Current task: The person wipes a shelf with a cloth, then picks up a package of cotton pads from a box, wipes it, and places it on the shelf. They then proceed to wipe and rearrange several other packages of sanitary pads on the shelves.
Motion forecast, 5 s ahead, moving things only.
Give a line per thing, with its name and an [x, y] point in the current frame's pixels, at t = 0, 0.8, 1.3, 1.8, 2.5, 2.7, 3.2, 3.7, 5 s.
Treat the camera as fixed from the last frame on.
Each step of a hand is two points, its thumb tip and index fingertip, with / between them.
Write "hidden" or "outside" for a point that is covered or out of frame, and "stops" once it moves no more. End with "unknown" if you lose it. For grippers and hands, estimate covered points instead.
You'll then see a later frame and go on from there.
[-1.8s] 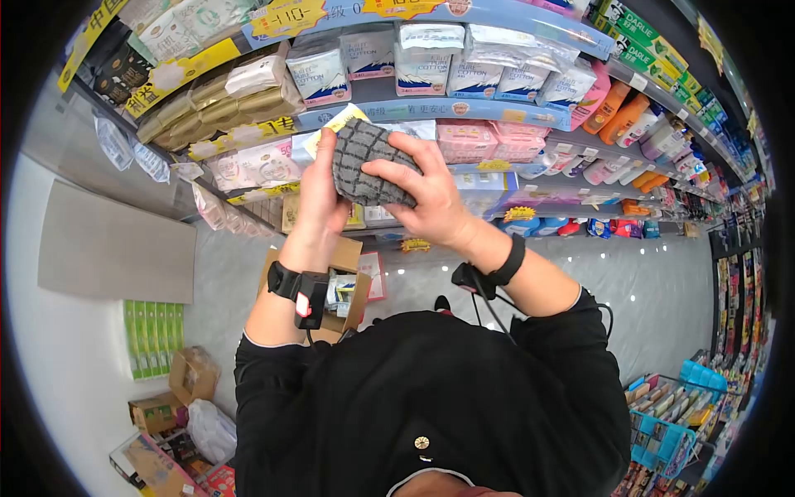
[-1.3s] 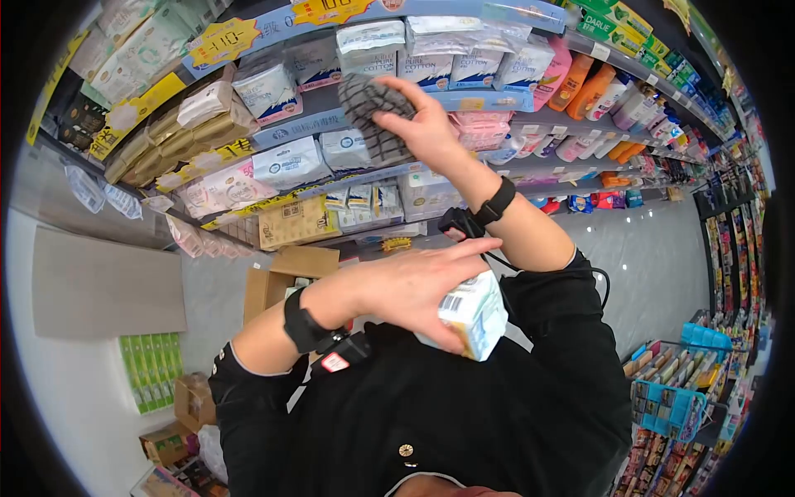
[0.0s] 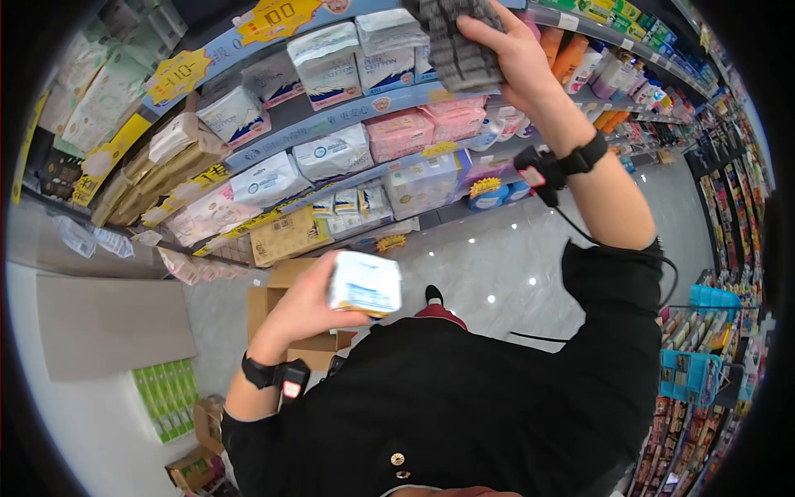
gray checked cloth: [462, 41] [308, 227] [296, 184] [331, 152] [241, 221] [321, 195] [240, 218] [236, 205] [281, 242]
white, blue and yellow cotton pad pack: [366, 285] [278, 222] [276, 217] [293, 233] [280, 264] [227, 231] [234, 255] [245, 232] [208, 218]
left hand: [365, 321]/[356, 261] [287, 229]/[296, 199] [310, 252]/[255, 188] [318, 263]/[264, 212] [284, 247]/[243, 213] [259, 250]/[194, 224] [274, 248]/[221, 213] [215, 215]/[250, 192] [193, 229]/[190, 202]
right hand: [443, 24]/outside [340, 268]/[303, 215] [316, 204]/[286, 139] [332, 168]/[322, 115] [276, 239]/[225, 206] [339, 204]/[316, 174] [273, 254]/[232, 215] [265, 231]/[225, 191] [273, 245]/[256, 185]

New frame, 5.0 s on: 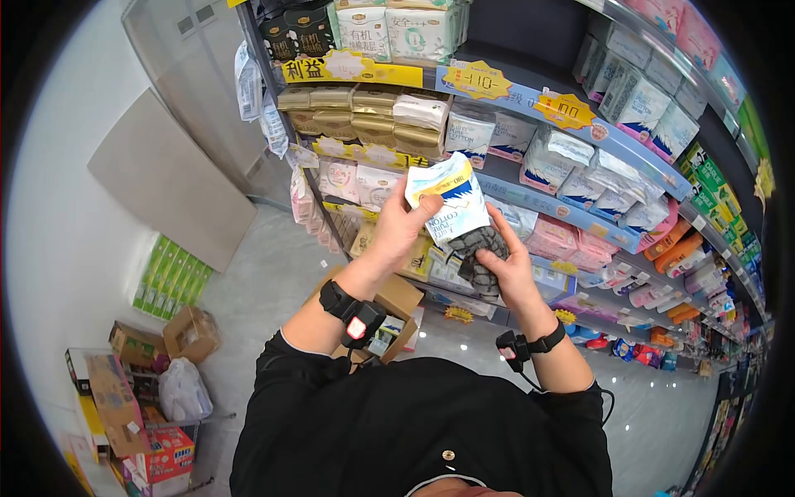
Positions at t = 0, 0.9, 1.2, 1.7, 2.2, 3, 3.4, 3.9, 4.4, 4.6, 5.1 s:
gray checked cloth: [479, 257] [562, 200] [644, 218] [652, 231] [649, 229] [606, 251] [505, 290] [506, 373] [523, 381] [519, 367] [441, 263]
white, blue and yellow cotton pad pack: [447, 199] [494, 166] [535, 65] [505, 24] [507, 32] hidden hidden hidden hidden hidden hidden
left hand: [440, 196]/[431, 173] [474, 213]/[481, 142] [544, 90]/[502, 51] [512, 32]/[481, 22] [511, 37]/[479, 14] [523, 42]/[503, 20] [394, 225]/[391, 221] [426, 282]/[422, 277] [450, 255]/[444, 246] [434, 261]/[425, 256] [443, 293]/[435, 270]
right hand: [476, 255]/[488, 206] [560, 215]/[560, 166] [654, 241]/[648, 200] [659, 247]/[652, 222] [657, 244]/[652, 222] [619, 262]/[606, 242] [509, 292]/[503, 272] [503, 367]/[505, 359] [521, 377]/[522, 370] [520, 359]/[521, 354] [440, 287]/[441, 258]

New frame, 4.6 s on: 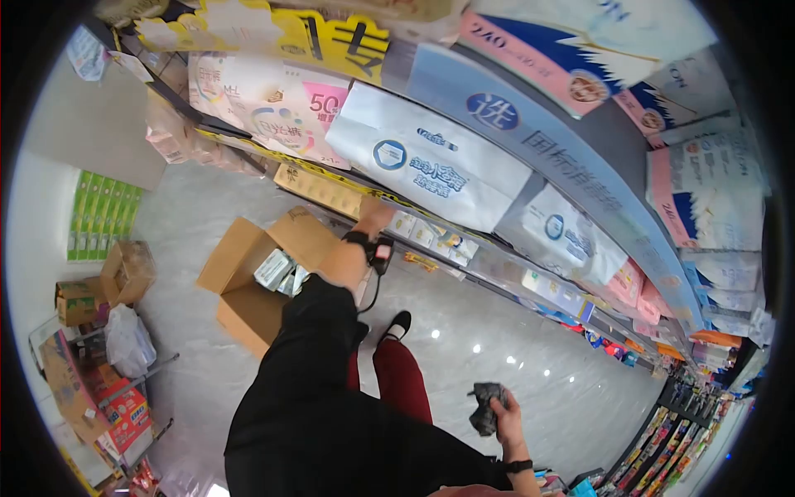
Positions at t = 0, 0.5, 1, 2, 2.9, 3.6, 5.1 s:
gray checked cloth: [486, 408] [387, 347] outside outside outside outside outside
left hand: [396, 207]/[384, 195] [387, 368]/[381, 300] [342, 472]/[344, 458] outside outside outside outside
right hand: [491, 399]/[493, 386] [378, 384]/[387, 346] outside outside outside outside/[550, 483] unknown

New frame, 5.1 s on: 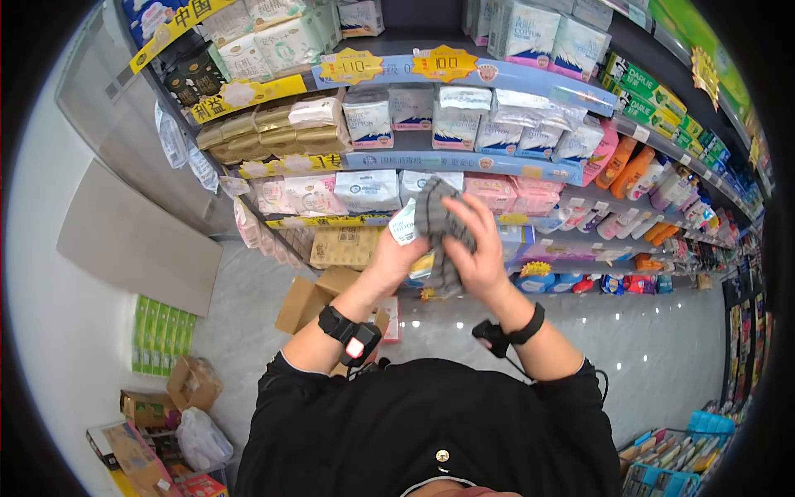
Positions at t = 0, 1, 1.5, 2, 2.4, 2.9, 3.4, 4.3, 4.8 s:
gray checked cloth: [442, 230] [480, 248] [419, 229] [426, 229] [449, 249] [424, 268] [391, 240] [500, 186] [525, 198]
white, blue and yellow cotton pad pack: [407, 226] [391, 211] [392, 219] [392, 229] [381, 205] [378, 221] [327, 197] [412, 77] [361, 7]
left hand: [434, 237]/[428, 207] [344, 192]/[393, 185] [391, 202]/[428, 198] [397, 214]/[412, 203] [352, 194]/[378, 186] [389, 243]/[379, 212] [324, 208]/[324, 190] [425, 115]/[379, 72] [379, 14]/[324, 4]
right hand: [442, 244]/[449, 205] [484, 266]/[483, 235] [429, 266]/[415, 231] [431, 257]/[428, 218] [458, 255]/[460, 222] [440, 224]/[433, 216] [394, 226]/[402, 206] [508, 210]/[500, 167] [531, 214]/[523, 184]

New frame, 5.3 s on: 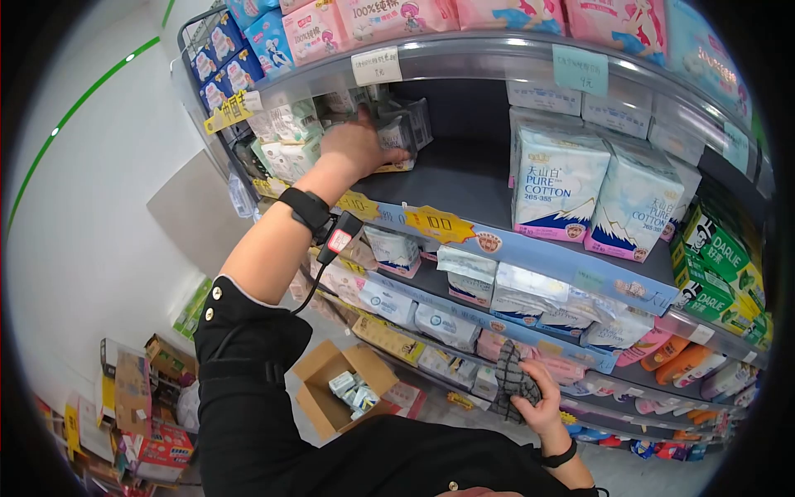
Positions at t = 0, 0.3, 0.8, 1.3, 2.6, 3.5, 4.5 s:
gray checked cloth: [514, 380] [509, 382] [497, 392] hidden [404, 436] [445, 360] [437, 370]
white, blue and yellow cotton pad pack: [394, 139] [399, 139] [392, 140] [222, 222] hidden hidden hidden
left hand: [403, 161]/[354, 112] [404, 156]/[383, 124] [386, 154]/[373, 121] [236, 363]/[231, 346] [343, 384]/[339, 379] [367, 386]/[367, 384] [354, 368]/[362, 369]
right hand: [513, 399]/[522, 367] [508, 401]/[516, 367] [497, 407]/[506, 377] [429, 407]/[437, 384] [404, 438]/[413, 425] [435, 353]/[447, 348] [430, 367]/[448, 344]

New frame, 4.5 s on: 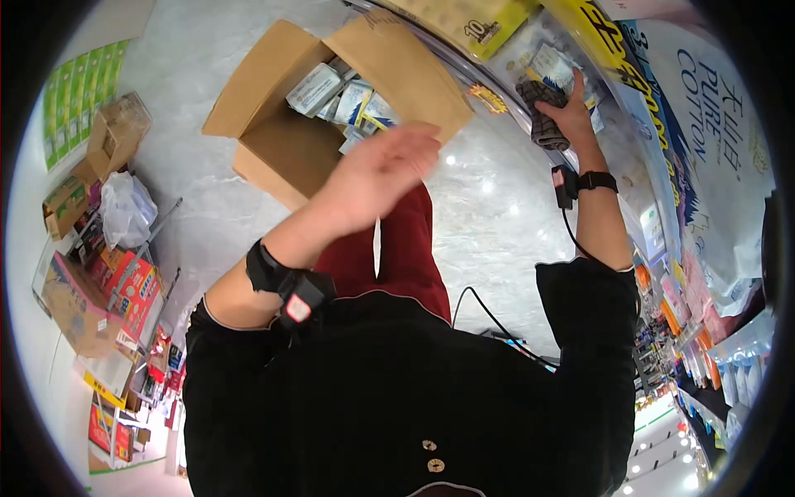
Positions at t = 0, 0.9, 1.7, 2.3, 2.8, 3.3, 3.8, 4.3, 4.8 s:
gray checked cloth: [544, 112] [547, 119] [522, 88] [534, 84] [514, 291] outside outside [623, 467] [624, 475]
white, blue and yellow cotton pad pack: hidden [546, 62] [536, 48] [557, 58] [549, 221] [527, 453] outside outside outside
left hand: [429, 155]/[435, 135] [424, 165]/[423, 151] [374, 175]/[374, 163] [375, 176]/[372, 162] [458, 212]/[454, 146] [558, 457]/[603, 358] unknown
right hand: [538, 104]/[575, 73] [538, 124]/[579, 93] [513, 79]/[557, 47] [534, 86]/[558, 75] [520, 302]/[565, 266] outside outside [621, 468]/[642, 465] [628, 485]/[650, 465]

